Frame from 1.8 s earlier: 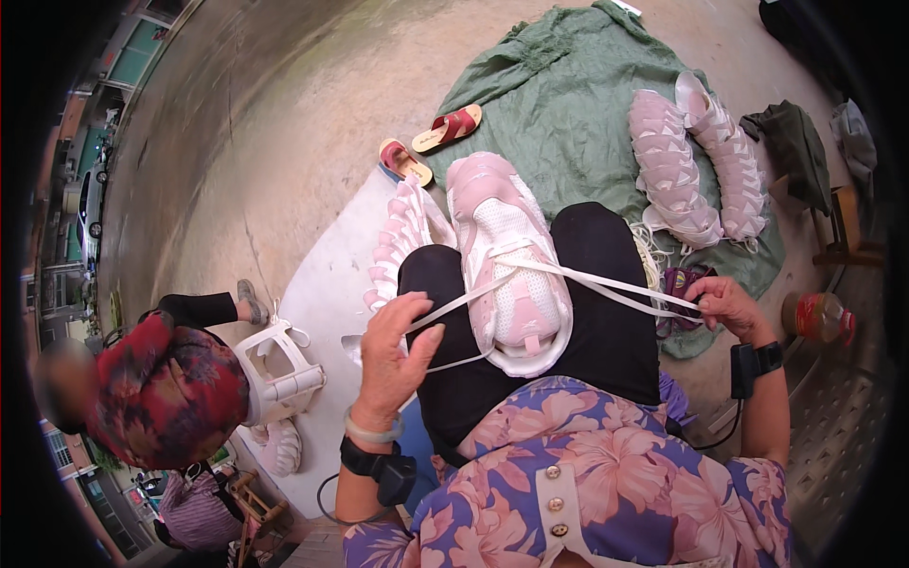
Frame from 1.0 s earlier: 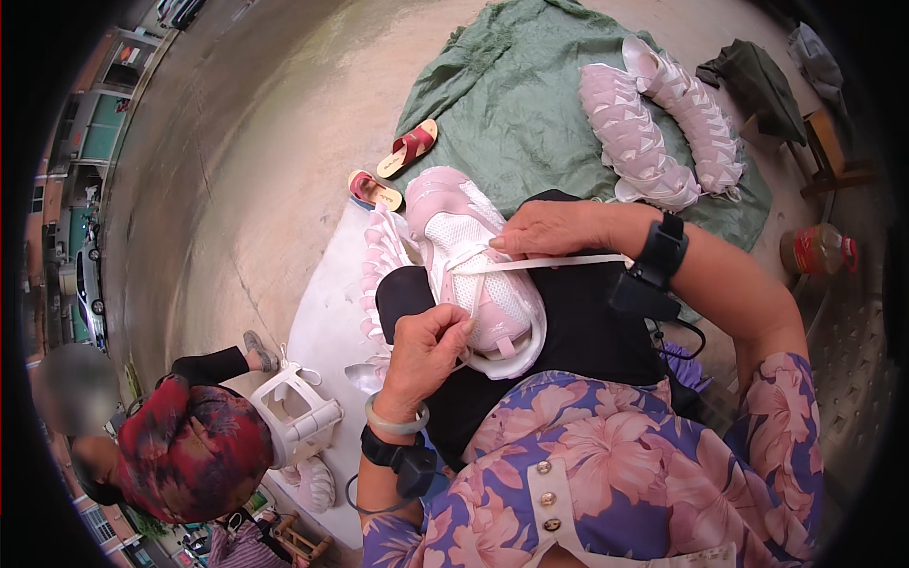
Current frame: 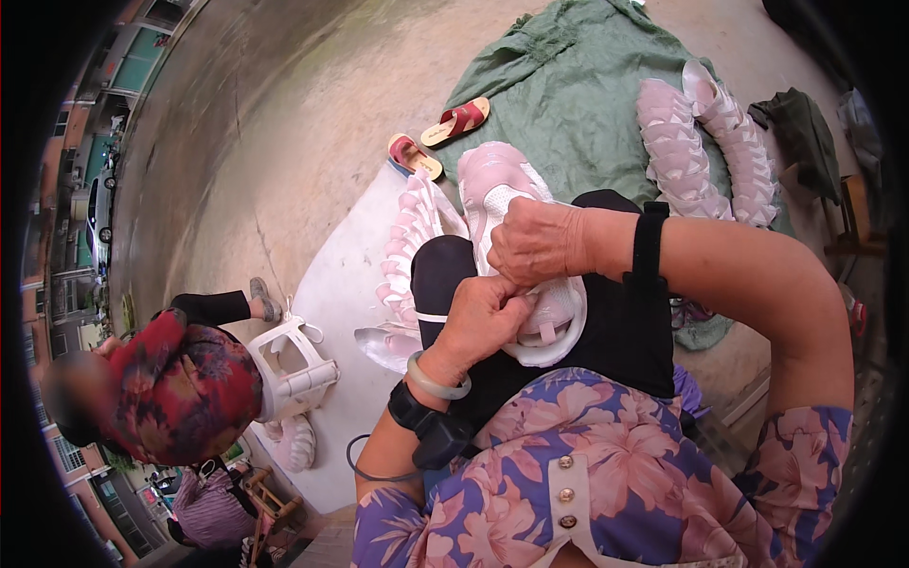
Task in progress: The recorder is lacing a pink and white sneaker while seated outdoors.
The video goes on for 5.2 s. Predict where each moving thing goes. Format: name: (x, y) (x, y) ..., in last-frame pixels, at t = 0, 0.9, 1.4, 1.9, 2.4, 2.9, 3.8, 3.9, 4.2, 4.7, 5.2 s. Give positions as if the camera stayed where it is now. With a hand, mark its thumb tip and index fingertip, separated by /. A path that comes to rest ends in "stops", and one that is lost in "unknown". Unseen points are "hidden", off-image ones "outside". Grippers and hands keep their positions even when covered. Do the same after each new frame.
white shoelace: (508, 278) (523, 249) (528, 248) (537, 245) (518, 237) (529, 237) (523, 244) (523, 244) (522, 244) (506, 243) (505, 239)
left hand: (528, 298)/(530, 307) (469, 303)/(465, 308) (324, 339)/(329, 333) (221, 365)/(236, 362) (339, 290)/(356, 306) (443, 271)/(470, 305) (468, 270)/(478, 280) (468, 270)/(479, 280) (485, 271)/(484, 271) (483, 259)/(477, 245) (494, 254)/(483, 236)
right hand: (519, 261)/(522, 251) (618, 261)/(610, 249) (774, 282)/(772, 270) unknown

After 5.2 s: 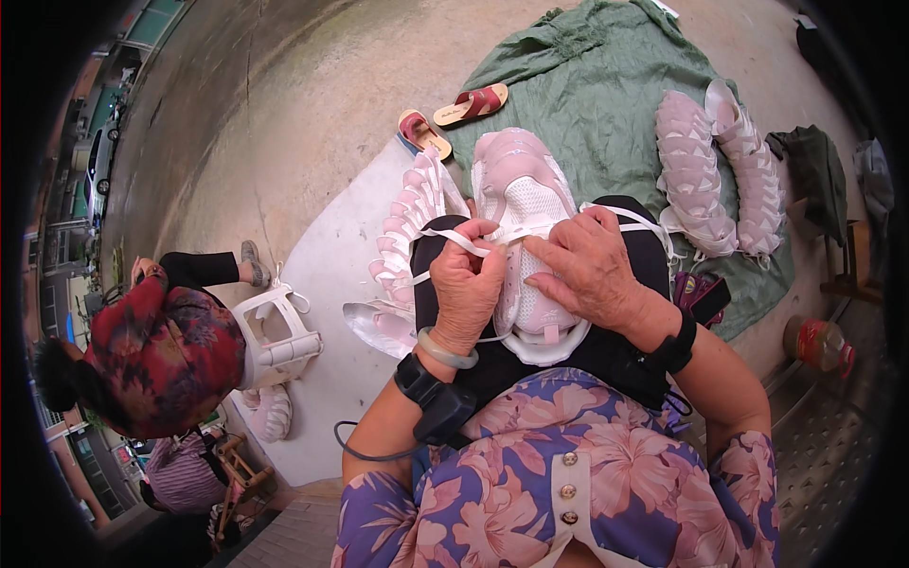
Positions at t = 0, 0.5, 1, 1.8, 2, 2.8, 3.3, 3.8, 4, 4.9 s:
white shoelace: (517, 233) (515, 239) (514, 238) (536, 232) (534, 232) (537, 237) (540, 241) (538, 245) (540, 237) (555, 230)
left hand: (503, 247)/(493, 226) (512, 268)/(488, 258) (508, 277)/(503, 246) (509, 272)/(505, 243) (492, 257)/(479, 238) (505, 244)/(504, 237) (480, 215)/(494, 192) (494, 219)/(506, 209) (490, 224)/(499, 218) (550, 253)/(548, 241)
right hand: (544, 281)/(534, 249) (550, 265)/(536, 242) (523, 272)/(530, 265) (735, 340)/(738, 345) (710, 337)/(714, 335) (597, 291)/(599, 267) (586, 282)/(586, 270) (715, 323)/(715, 315) (682, 321)/(683, 313) (577, 270)/(581, 231)

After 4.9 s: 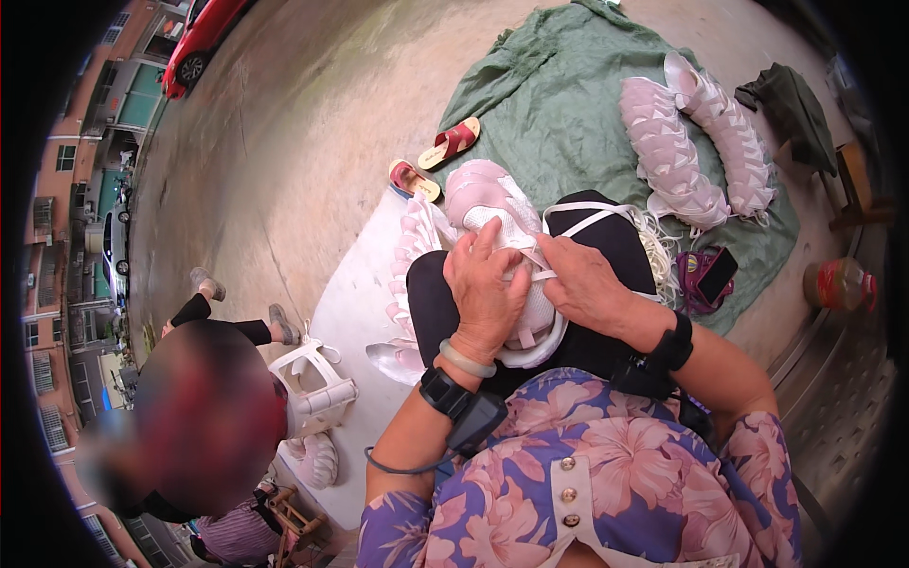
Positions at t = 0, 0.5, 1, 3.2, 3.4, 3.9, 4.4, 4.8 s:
pink and white sneaker: (504, 256) (506, 250) (514, 272) stops
white shoelace: (523, 251) (536, 258) (518, 263) (517, 284) (519, 281) (513, 290) (518, 288) (514, 277)
left hand: (523, 272)/(519, 262) (539, 269)/(535, 263) (418, 319)/(414, 312) (393, 377)/(393, 381) (391, 371)/(389, 370) (366, 379)/(370, 369) (528, 400)/(539, 396) (523, 366)/(531, 352)
right hand: (550, 282)/(546, 247) (563, 280)/(545, 258) (573, 278)/(567, 224) (569, 293)/(569, 288) (590, 280)/(594, 278) (571, 265)/(573, 265) (577, 327)/(588, 322) (562, 261)/(551, 253)

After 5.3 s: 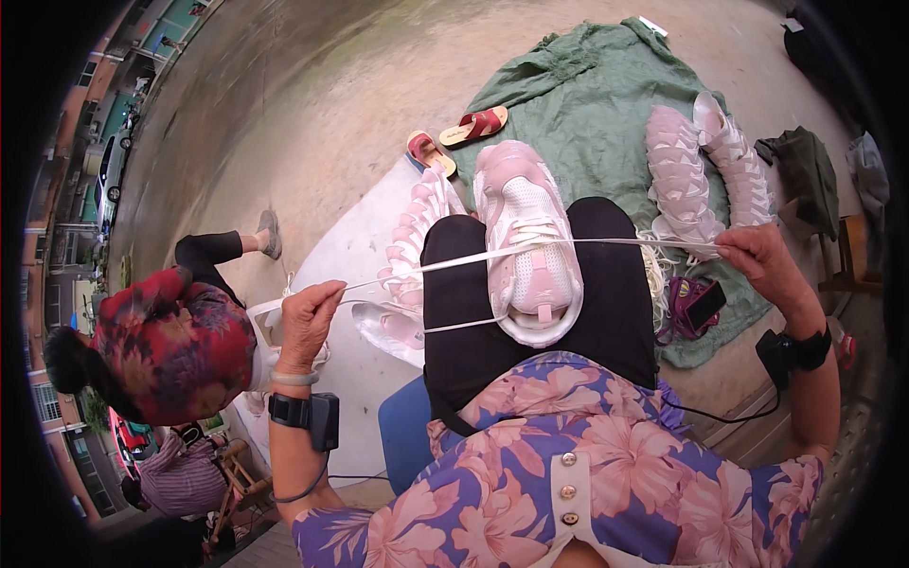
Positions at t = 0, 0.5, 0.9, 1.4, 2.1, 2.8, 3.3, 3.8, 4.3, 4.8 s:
left hand: (339, 294)/(340, 287) (251, 317)/(256, 324) (465, 289)/(466, 304) (477, 201)/(490, 218) (491, 236)/(490, 242) (499, 245)/(500, 239) (493, 242)/(496, 233) (504, 245)/(503, 240) (514, 242)/(515, 239) (530, 281)/(509, 257)
right hand: (728, 254)/(723, 247) (804, 253)/(803, 248) (628, 277)/(623, 293) (578, 204)/(573, 224) (585, 229)/(584, 229) (582, 232)/(585, 230) (577, 244)/(579, 234) (572, 243)/(575, 231) (567, 242)/(574, 233) (563, 269)/(575, 232)

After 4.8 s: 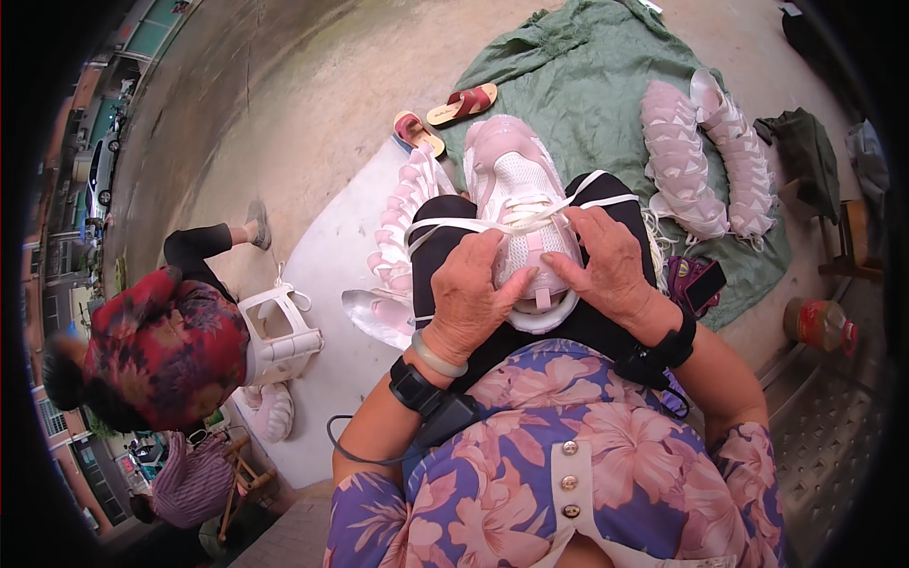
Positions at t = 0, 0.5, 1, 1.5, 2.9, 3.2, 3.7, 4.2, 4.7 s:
white shoelace: (528, 217) (524, 215) (499, 213) (532, 223) (535, 222) (543, 214) (547, 225) (531, 235) (526, 233)
left hand: (522, 267)/(498, 243) (497, 256)/(486, 224) (494, 245)/(496, 220) (499, 246)/(495, 222) (505, 233)/(508, 221) (533, 230)/(533, 223) (548, 243)/(541, 229) (449, 270)/(449, 275) (378, 296)/(373, 285)
right hand: (557, 254)/(569, 215) (565, 242)/(564, 224) (513, 242)/(516, 238) (720, 307)/(723, 305) (604, 284)/(614, 243) (550, 265)/(560, 217) (565, 246)/(556, 229) (570, 261)/(566, 221) (570, 241)/(573, 213)

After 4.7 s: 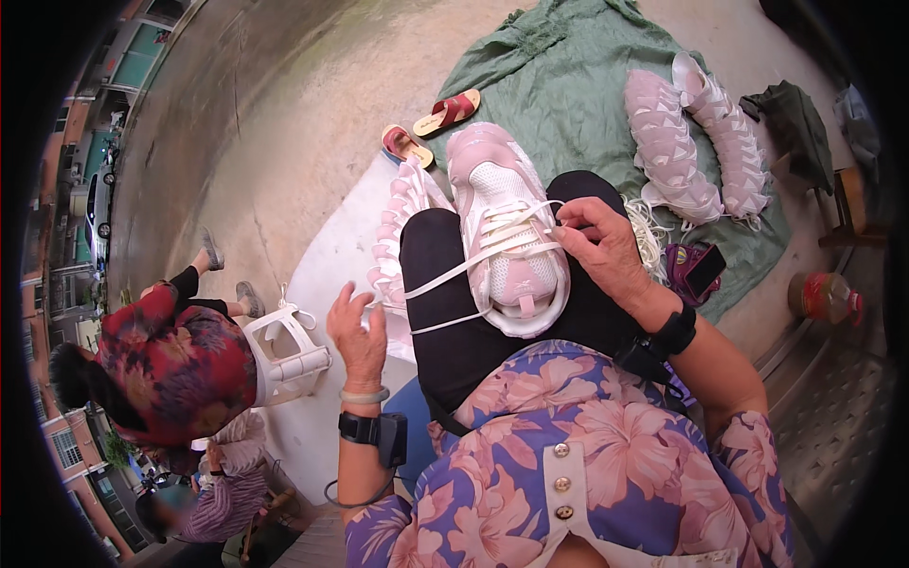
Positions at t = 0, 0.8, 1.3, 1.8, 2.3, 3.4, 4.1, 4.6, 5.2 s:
white shoelace: (513, 234) (512, 229) (511, 232) (513, 233) (514, 233) (502, 239) (523, 216) (516, 223) (555, 238)
left hand: (375, 310)/(370, 299) (501, 271)/(501, 239) (476, 262)/(472, 259) (382, 305)/(377, 321) (405, 297)/(399, 307) (527, 370)/(517, 370) (510, 370)/(503, 369) (515, 373)/(511, 372) (536, 225)/(537, 221)
right hand: (557, 238)/(557, 210) (534, 222)/(542, 226) (536, 225)/(548, 227) (534, 225)/(546, 227) (550, 202)/(551, 204) (501, 249)/(505, 243) (793, 98)/(772, 70) (677, 178)/(662, 159) (686, 349)/(671, 347)

